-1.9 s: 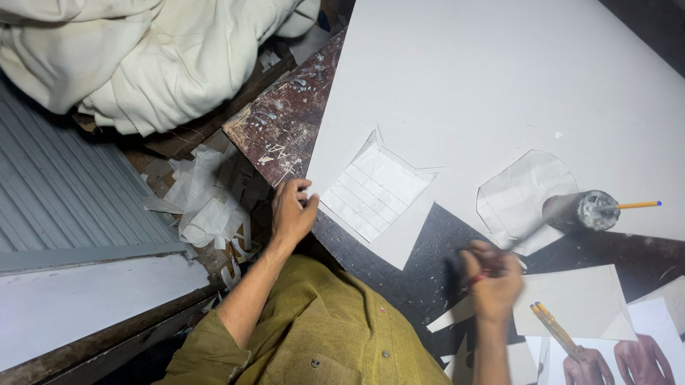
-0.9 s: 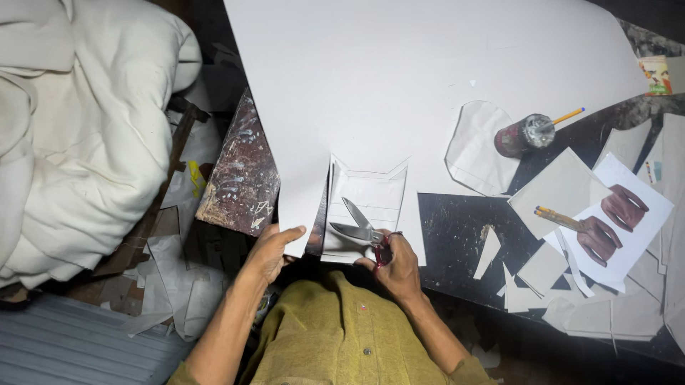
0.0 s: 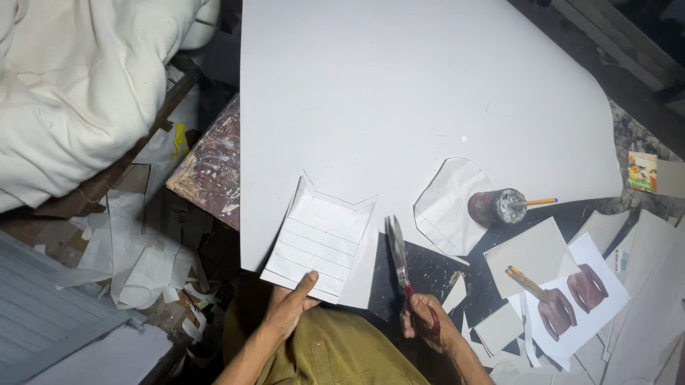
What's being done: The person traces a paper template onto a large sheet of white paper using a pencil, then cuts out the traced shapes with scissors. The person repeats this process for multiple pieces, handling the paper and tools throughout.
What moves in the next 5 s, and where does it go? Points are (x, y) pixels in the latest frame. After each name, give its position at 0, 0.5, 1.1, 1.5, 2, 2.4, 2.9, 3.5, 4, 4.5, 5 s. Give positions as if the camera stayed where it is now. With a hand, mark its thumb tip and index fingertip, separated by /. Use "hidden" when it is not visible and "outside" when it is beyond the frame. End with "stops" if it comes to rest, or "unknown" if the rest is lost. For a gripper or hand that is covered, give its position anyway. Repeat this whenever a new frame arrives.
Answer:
red-handled scissors: (406, 283) (387, 222) (387, 196) (384, 196) (359, 173) (344, 174) (390, 203) (431, 250) (374, 327) (363, 314) (362, 313)
lined paper pattern piece with notched top: (319, 241) (368, 228) (319, 227) (313, 235) (303, 236) (298, 235) (333, 261) (345, 244) (301, 234) (318, 228) (316, 217)
left hand: (310, 275)/(299, 259) (302, 259)/(284, 243) (277, 258)/(275, 258) (275, 259)/(270, 245) (270, 263)/(266, 255) (268, 265)/(263, 249) (268, 267)/(260, 244) (330, 256)/(305, 228) (341, 263)/(333, 215) (349, 271)/(347, 225) (352, 269)/(345, 222)
right hand: (416, 292)/(409, 313) (404, 227)/(397, 249) (393, 212)/(408, 218) (384, 209)/(402, 213) (364, 190)/(381, 188) (351, 186)/(360, 185) (392, 230)/(382, 224) (372, 265)/(384, 270) (367, 357)/(360, 339) (348, 352)/(354, 346) (345, 347)/(352, 343)

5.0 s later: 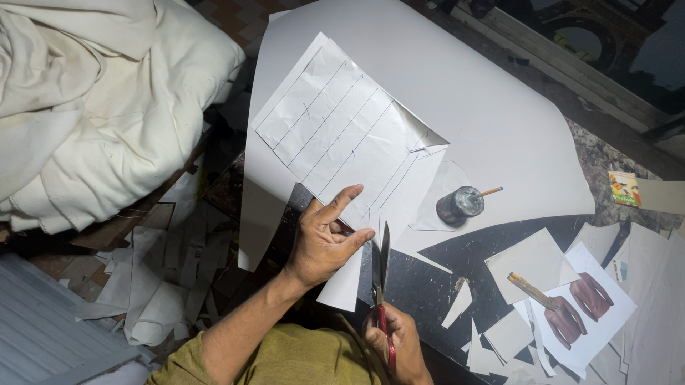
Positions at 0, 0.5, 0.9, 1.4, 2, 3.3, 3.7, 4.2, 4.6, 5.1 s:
red-handled scissors: (380, 297) (379, 296) (379, 290) (380, 297) (377, 292) (384, 300) (390, 301) (394, 350) (410, 350) hidden
lined paper pattern piece with notched top: (348, 137) (349, 134) (352, 134) (351, 168) (351, 176) (367, 197) (381, 213) (378, 247) (387, 259) (399, 271)
left hand: (371, 235)/(361, 188) (370, 234)/(360, 187) (374, 236)/(365, 189) (358, 228)/(357, 198) (364, 241)/(363, 214) (377, 254)/(373, 227) (370, 222)/(363, 182) (424, 204)/(418, 205) (428, 216)/(420, 220) (429, 215)/(422, 221)
right hand: (367, 329)/(372, 334) (363, 322)/(372, 335) (362, 318)/(371, 329) (367, 322)/(371, 339) (360, 311)/(364, 333) (367, 289)/(362, 310) (371, 302)/(372, 320) (372, 309)/(372, 321) (380, 304)/(378, 315) (384, 299)/(380, 310)

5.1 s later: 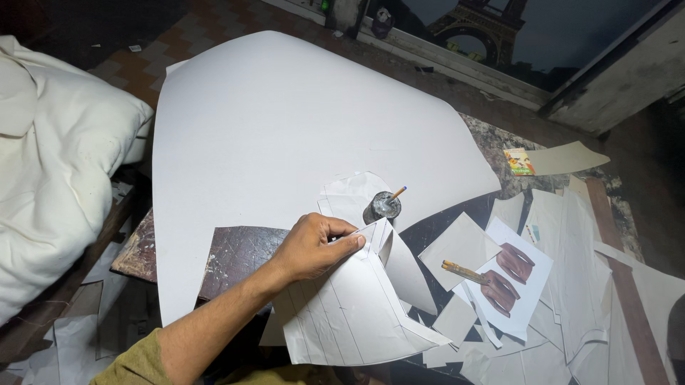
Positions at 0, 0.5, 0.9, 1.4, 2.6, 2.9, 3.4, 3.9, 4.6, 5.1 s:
red-handled scissors: hidden hidden hidden (364, 281) (301, 268) (299, 267) (301, 265) (299, 267) (297, 250) (297, 247)
lined paper pattern piece with notched top: (348, 302) (349, 299) (343, 304) (238, 221) (251, 205) (251, 209) (251, 209) (251, 207) (251, 212) (253, 215)
left hand: (360, 241)/(360, 246) (357, 238)/(357, 244) (357, 244)/(358, 248) (200, 218)/(188, 214) (265, 239)/(291, 221) (268, 247)/(290, 225) (271, 248)/(289, 226) (270, 248)/(289, 226) (272, 253)/(289, 231) (268, 252)/(289, 233)
right hand: (352, 327)/(352, 339) (362, 332)/(361, 344) (362, 323)/(361, 335) (347, 305)/(350, 325) (303, 283)/(297, 308) (293, 289)/(296, 314) (295, 283)/(297, 309) (288, 286)/(294, 310) (287, 263)/(293, 286) (283, 252)/(291, 273)

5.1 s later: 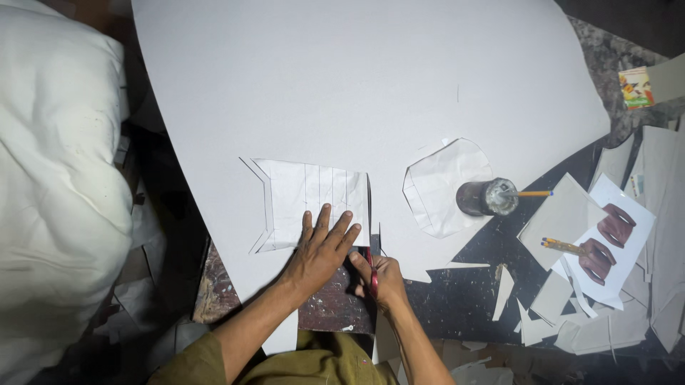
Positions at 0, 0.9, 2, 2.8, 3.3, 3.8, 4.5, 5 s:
red-handled scissors: (371, 251) (420, 224) (420, 224) (420, 224) (414, 212) (479, 296) (483, 307) (483, 307)
lined paper pattern piece with notched top: (312, 205) (343, 252) (484, 283) (629, 251) (582, 226) stops
dark glue jar: (487, 197) (487, 197) (487, 197) (487, 197) (487, 197) (555, 218) (587, 233) (606, 248)
glue brush with yellow pen handle: (532, 194) (532, 194) (532, 194) (532, 194) (532, 194) (532, 194) (635, 253) (565, 277)
left hand: (333, 246)/(356, 224) (330, 294)/(348, 296) (459, 231)/(461, 235) (529, 241)/(524, 205) (391, 232)/(365, 214) (440, 281)/(427, 261) (517, 224)/(518, 175) (412, 175)/(390, 134)
right hand: (353, 253)/(362, 275) (411, 261)/(410, 244) (485, 312)/(474, 303) (604, 292)/(601, 288) (461, 218)/(518, 172) (506, 209)/(556, 184) (618, 236)/(602, 239) (587, 273)/(570, 269)

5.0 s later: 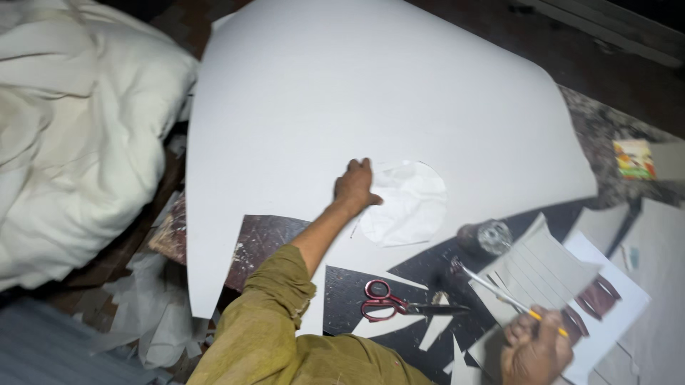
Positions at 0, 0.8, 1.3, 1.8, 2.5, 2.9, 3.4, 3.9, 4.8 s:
rounded crumpled paper template: (404, 203) (372, 209) (366, 212) (370, 206) (385, 208) (377, 210) (370, 213) (372, 212) (373, 201)
glue brush with yellow pen handle: (519, 306) (425, 240) (421, 208) (512, 231) (488, 220) stops
left hand: (384, 203)/(368, 167) (347, 243)/(355, 242) (311, 249)/(305, 253) (330, 216)/(321, 187) (357, 240)/(361, 236) (338, 236)/(342, 230) (335, 249)/(345, 246) (334, 255)/(346, 249) (373, 251)/(379, 219)
right hand: (557, 317)/(543, 314) (442, 237)/(435, 235) (418, 210)/(415, 212) (520, 225)/(516, 232) (411, 223)/(416, 218) (401, 217)/(420, 203) (395, 208)/(416, 194) (397, 208)/(417, 195) (387, 235)/(391, 221)

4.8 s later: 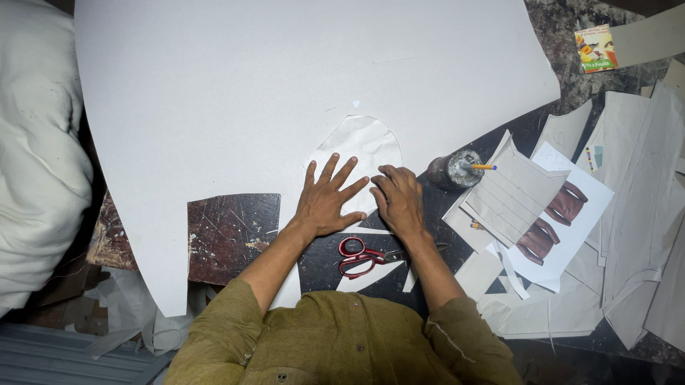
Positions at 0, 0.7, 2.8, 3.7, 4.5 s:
red-handled scissors: (377, 257) (377, 257) (377, 257) (408, 250) (398, 231)
lined paper pattern piece with notched top: (513, 192) (513, 192) (513, 192) (513, 192) (552, 168)
dark glue jar: (456, 170) (456, 170) (456, 170) (492, 159) (580, 220)
left hand: (362, 211)/(365, 174) (322, 149)/(312, 143) (336, 147)/(331, 113) (418, 253)/(416, 233) (460, 165)/(452, 159)
right hand: (375, 190)/(378, 175) (368, 202)/(379, 173) (446, 330)/(447, 324) (452, 164)/(515, 140) (495, 234)/(495, 231)

